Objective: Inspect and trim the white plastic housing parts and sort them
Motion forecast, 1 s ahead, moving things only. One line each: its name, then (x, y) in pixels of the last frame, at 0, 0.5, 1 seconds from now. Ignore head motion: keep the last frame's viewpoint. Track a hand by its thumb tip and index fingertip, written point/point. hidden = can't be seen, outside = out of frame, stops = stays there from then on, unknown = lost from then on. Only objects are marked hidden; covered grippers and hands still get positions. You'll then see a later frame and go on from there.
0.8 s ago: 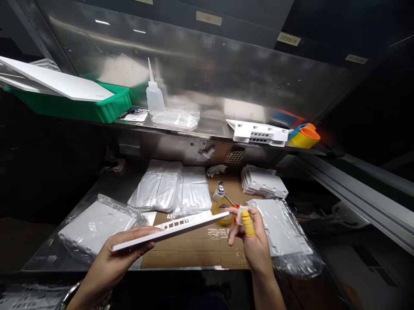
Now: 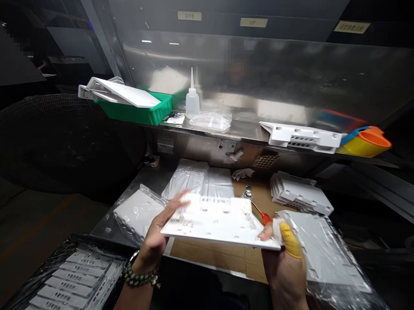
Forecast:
flat white plastic housing panel: (220, 221) (205, 207) (205, 207)
small white wiping cloth: (277, 229) (251, 217) (181, 255)
left hand: (155, 224)/(186, 204) (184, 200)/(200, 196) (189, 196)/(197, 187)
right hand: (282, 223)/(269, 236) (254, 228)/(251, 216) (193, 260)/(183, 254)

